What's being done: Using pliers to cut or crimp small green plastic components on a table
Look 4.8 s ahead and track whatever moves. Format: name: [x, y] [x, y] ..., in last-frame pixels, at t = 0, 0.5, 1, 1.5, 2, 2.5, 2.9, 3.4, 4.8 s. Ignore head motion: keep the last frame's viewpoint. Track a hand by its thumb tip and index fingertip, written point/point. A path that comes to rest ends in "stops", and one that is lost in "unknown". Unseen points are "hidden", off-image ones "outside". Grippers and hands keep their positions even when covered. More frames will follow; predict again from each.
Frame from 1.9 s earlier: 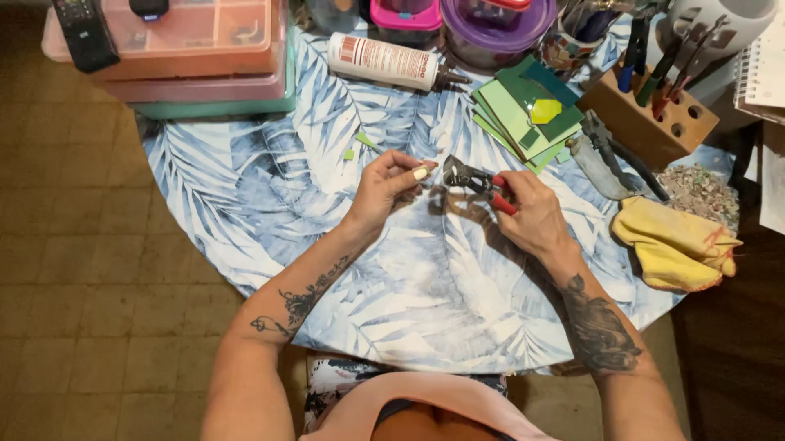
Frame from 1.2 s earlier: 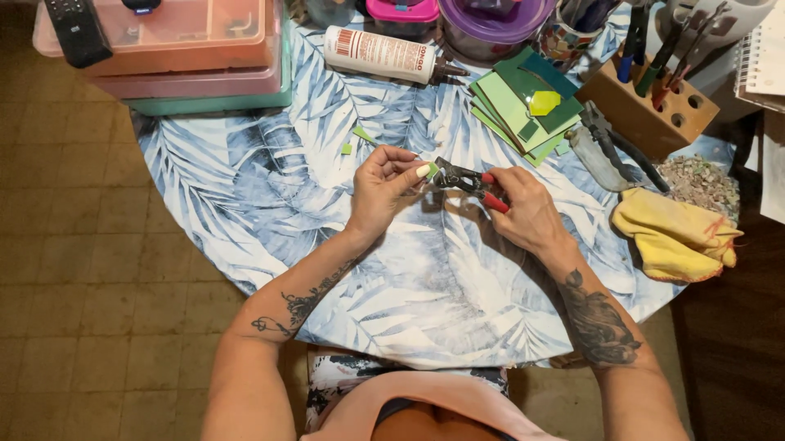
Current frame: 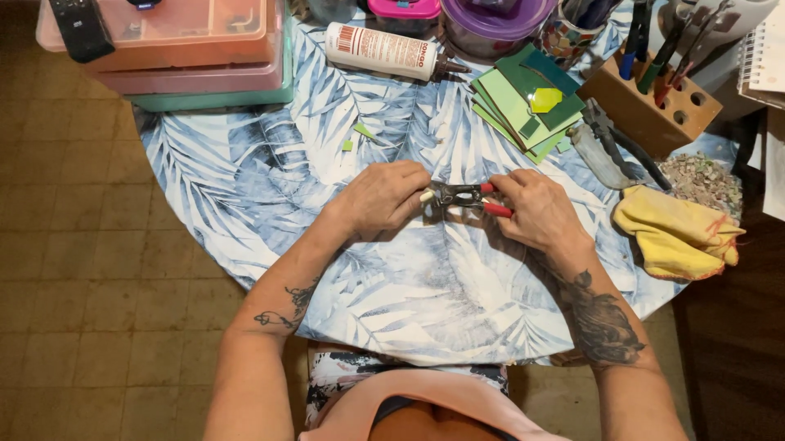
left hand: [428, 195]/[428, 191] [427, 175]/[424, 187] [430, 178]/[425, 190] [428, 180]/[426, 191] [427, 184]/[429, 186] [430, 182]/[429, 190] [431, 180]/[429, 192] [430, 183]/[424, 194] [424, 172]/[425, 188]
right hand: [491, 206]/[494, 186] [489, 210]/[485, 176] [487, 205]/[484, 181] [488, 208]/[486, 183] [487, 212]/[483, 179] [488, 208]/[485, 182] [493, 204]/[493, 188] [491, 210]/[486, 178] [486, 211]/[477, 179]

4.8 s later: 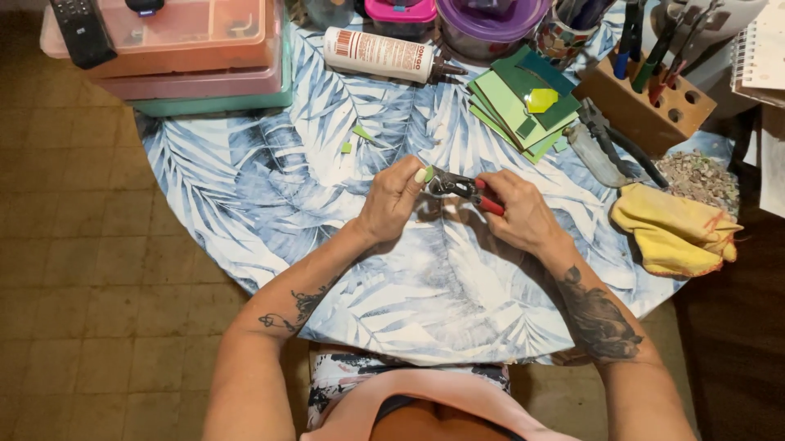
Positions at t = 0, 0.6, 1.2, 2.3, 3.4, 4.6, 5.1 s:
red-handled nipper pliers: [464, 187] [458, 190] [461, 191] [464, 190] [466, 191] [476, 173] [467, 184]
left hand: [421, 171]/[422, 186] [420, 176]/[418, 189] [417, 177]/[418, 192] [425, 177]/[419, 191] [425, 178]/[422, 193] [421, 164]/[423, 158] [421, 162]/[429, 153]

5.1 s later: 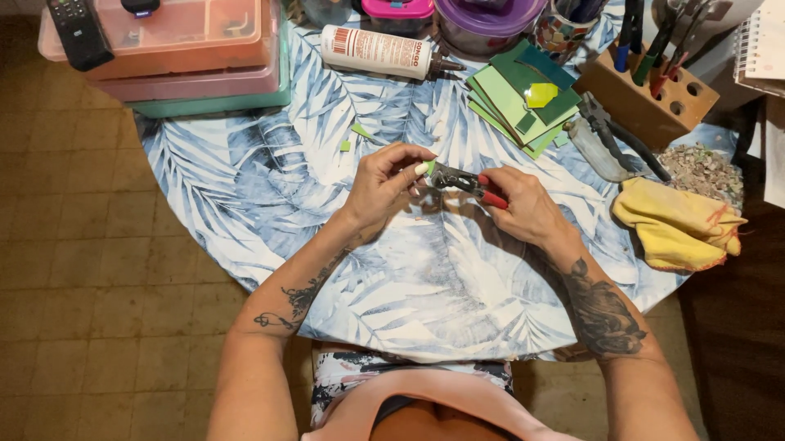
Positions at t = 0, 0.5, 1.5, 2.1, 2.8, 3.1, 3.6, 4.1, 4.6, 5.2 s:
left hand: [420, 161]/[428, 152] [425, 166]/[429, 155] [426, 170]/[423, 161] [425, 173]/[424, 164] [427, 171]/[426, 161] [423, 164]/[426, 155] [429, 171]/[424, 169] [427, 174]/[425, 171] [411, 157]/[418, 176] [425, 176]/[422, 188]

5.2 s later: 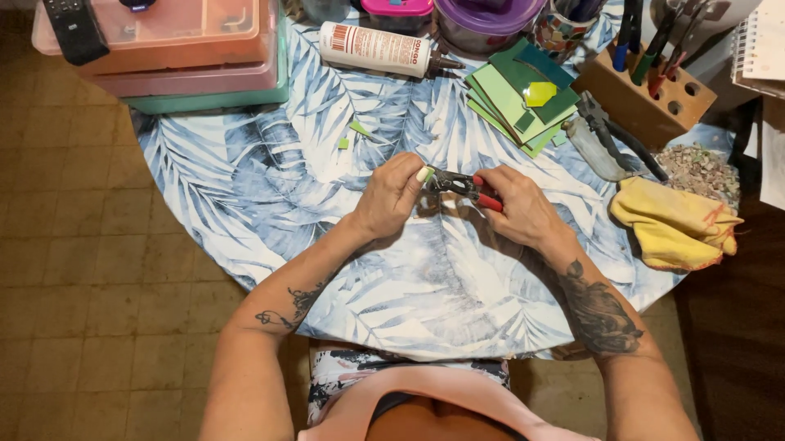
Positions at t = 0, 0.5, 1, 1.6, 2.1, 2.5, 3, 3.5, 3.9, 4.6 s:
right hand: [482, 208]/[475, 175] [480, 206]/[475, 179] [482, 208]/[476, 179] [484, 206]/[477, 181] [486, 208]/[478, 182] [483, 210]/[483, 190] [480, 205]/[474, 177] [480, 211]/[474, 175] [480, 208]/[475, 181] [483, 207]/[477, 174]

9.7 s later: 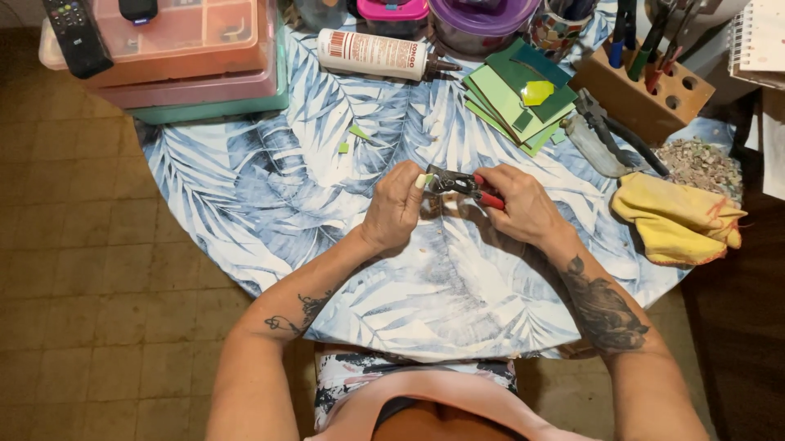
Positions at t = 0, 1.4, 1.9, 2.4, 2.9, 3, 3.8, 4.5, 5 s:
red-handled nipper pliers: [465, 184] [469, 179] [468, 182] [465, 181] [466, 182] [465, 182] [465, 183] [491, 167] [506, 162]
left hand: [420, 177]/[421, 191] [419, 177]/[426, 189] [421, 173]/[428, 185] [421, 174]/[426, 186] [421, 175]/[424, 187] [422, 176]/[425, 187] [421, 176]/[423, 190] [434, 181]/[445, 193] [437, 198]/[448, 197]
right hand: [486, 205]/[475, 173] [488, 200]/[482, 181] [487, 201]/[479, 178] [484, 201]/[477, 172] [484, 200]/[477, 177] [484, 202]/[476, 174] [483, 202]/[479, 180] [475, 191]/[470, 173] [486, 193]/[472, 188]

